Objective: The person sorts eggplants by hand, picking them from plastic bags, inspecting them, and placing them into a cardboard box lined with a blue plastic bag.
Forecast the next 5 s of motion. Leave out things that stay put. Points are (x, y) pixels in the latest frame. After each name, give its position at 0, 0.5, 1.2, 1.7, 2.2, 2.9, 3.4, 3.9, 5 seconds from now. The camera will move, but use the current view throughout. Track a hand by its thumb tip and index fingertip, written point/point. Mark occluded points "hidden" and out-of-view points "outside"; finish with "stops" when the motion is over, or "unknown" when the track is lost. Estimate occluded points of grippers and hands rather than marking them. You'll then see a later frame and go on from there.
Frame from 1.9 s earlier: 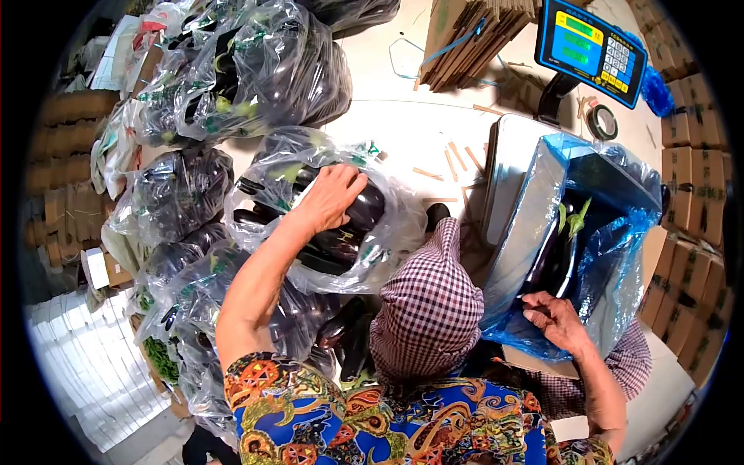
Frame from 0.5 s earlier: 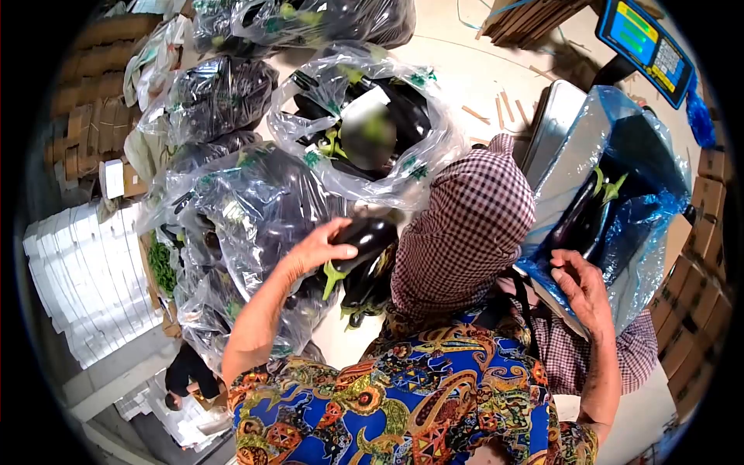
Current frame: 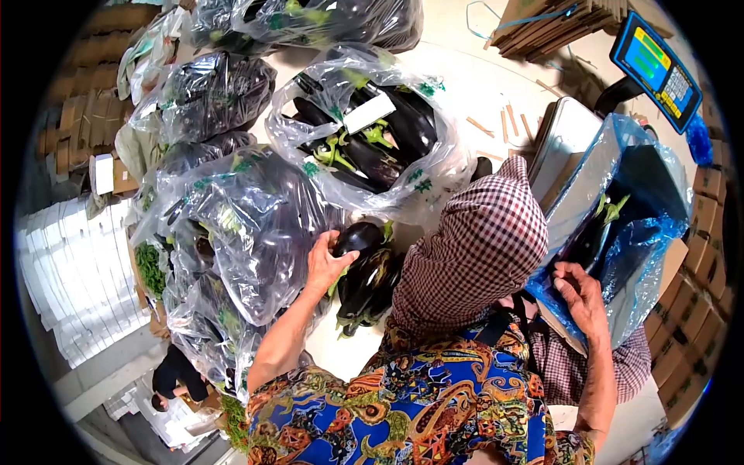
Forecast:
plump dark eggplant: (356, 242) (362, 228) stops
scarred purple eggplant: (372, 163) (372, 163) (372, 163) (384, 170) (397, 73) (689, 249) (681, 261) (464, 124) (341, 278)
left hand: (356, 255)/(337, 235) (363, 245)/(348, 216) (366, 175)/(384, 146) (378, 184)/(405, 161) (382, 82)/(371, 36) (697, 183)/(660, 138) (682, 185)/(665, 155) outside (356, 296)/(342, 268)
right hand: (560, 283)/(561, 269) (559, 282)/(559, 269) (556, 284)/(557, 270) (556, 285)/(558, 269) (562, 282)/(564, 264) (612, 300)/(686, 238) (667, 301)/(635, 234) (605, 249)/(589, 233) (566, 269)/(563, 260)

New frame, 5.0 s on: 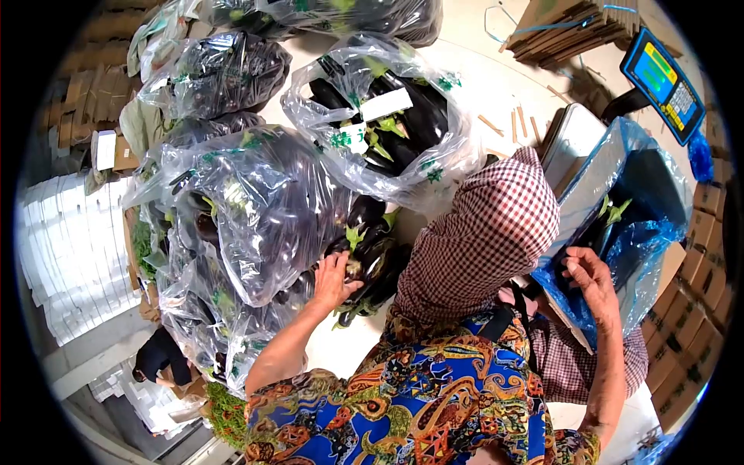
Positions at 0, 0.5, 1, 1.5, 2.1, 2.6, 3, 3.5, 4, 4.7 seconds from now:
long eggplant with pale tip spot: (414, 128) (414, 128) (414, 128) (408, 109) hidden (683, 279) (673, 265) (666, 265) (648, 246) (601, 218)
white paper label: (385, 105) (385, 105) (342, 79) hidden hidden (396, 95) stops
left hand: (357, 283)/(346, 253) (405, 130)/(406, 122) (355, 102)/(352, 82) (368, 91)/(376, 79) (625, 156)/(643, 116) (689, 232)/(674, 191) (679, 209)/(666, 181) (660, 170)/(649, 177) (661, 186)/(654, 179) (670, 169)/(668, 162)
right hand: (572, 262)/(569, 254) (570, 260)/(569, 254) (570, 256)/(569, 249) (570, 260)/(569, 251) (642, 234)/(616, 209) (680, 300)/(657, 262) (660, 275)/(627, 229) (674, 280)/(632, 248) (642, 242)/(619, 240) (591, 222)/(591, 227)

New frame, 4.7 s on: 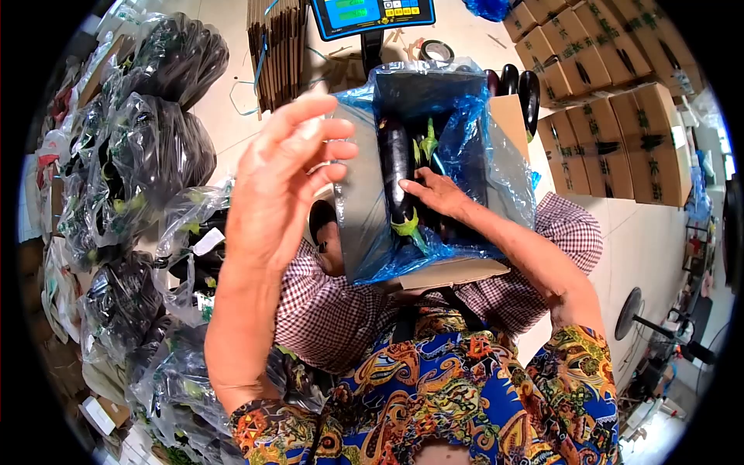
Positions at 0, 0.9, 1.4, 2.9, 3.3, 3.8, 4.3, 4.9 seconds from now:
slender purple eggplant: hidden hidden hidden (198, 273) (193, 253) (221, 292) (232, 280) (232, 280)
left hand: (309, 124)/(328, 104) (265, 260)/(269, 252) (262, 276)/(265, 270) (207, 312)/(201, 286) (214, 292)/(192, 273) (242, 308)/(223, 304) (253, 273)/(249, 267) (174, 195)/(173, 197)
right hand: (400, 183)/(417, 178) (445, 263)/(445, 253) (455, 282)/(449, 279) (431, 253)/(422, 240) (429, 251)/(421, 239) (431, 254)/(422, 243) (429, 244)/(422, 233) (428, 244)/(421, 231)

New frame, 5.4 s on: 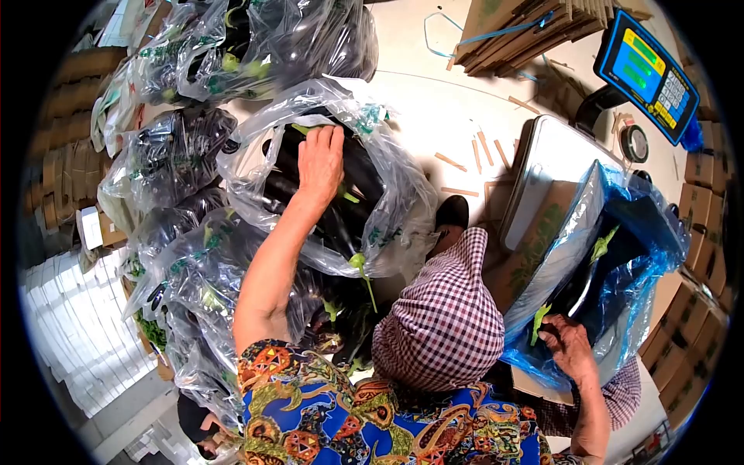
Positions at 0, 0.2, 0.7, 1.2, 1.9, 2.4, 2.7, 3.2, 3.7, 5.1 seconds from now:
glossy eggplant with large green cap: (358, 166) (359, 165) (353, 166) (448, 270) (668, 396) (661, 389) (651, 361) (614, 275) (618, 278) (612, 275)
cardboard box with blue plastic liner: (591, 277) (591, 277) (591, 277) (591, 277) (591, 277) (591, 277) (591, 277) (591, 277) (591, 288) (611, 291)
left hand: (335, 152)/(339, 127) (346, 131)/(348, 112) (295, 160)/(308, 145) (186, 233)/(173, 219) (595, 403)/(633, 330) (608, 376)/(619, 345) (612, 326)/(611, 314) (605, 296)/(591, 237) (592, 303)/(606, 257) (583, 368)/(611, 344)
right hand: (545, 336)/(547, 321) (545, 335)/(547, 319) (544, 338)/(547, 322) (559, 352)/(554, 331) (670, 379)/(682, 317) (645, 386)/(651, 325) (542, 382)/(558, 350) (619, 357)/(626, 347) (630, 343)/(632, 336) (624, 352)/(631, 339)

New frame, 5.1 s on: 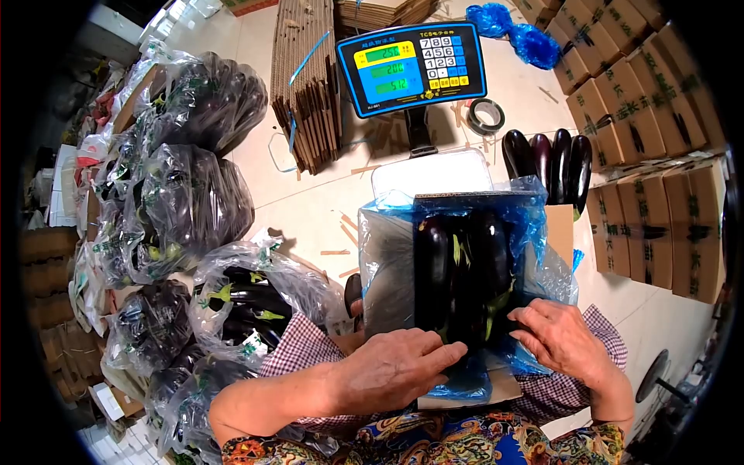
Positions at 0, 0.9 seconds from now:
left hand: (440, 381)/(461, 347) (440, 355)/(463, 331)
right hand: (519, 335)/(521, 318) (523, 346)/(514, 336)

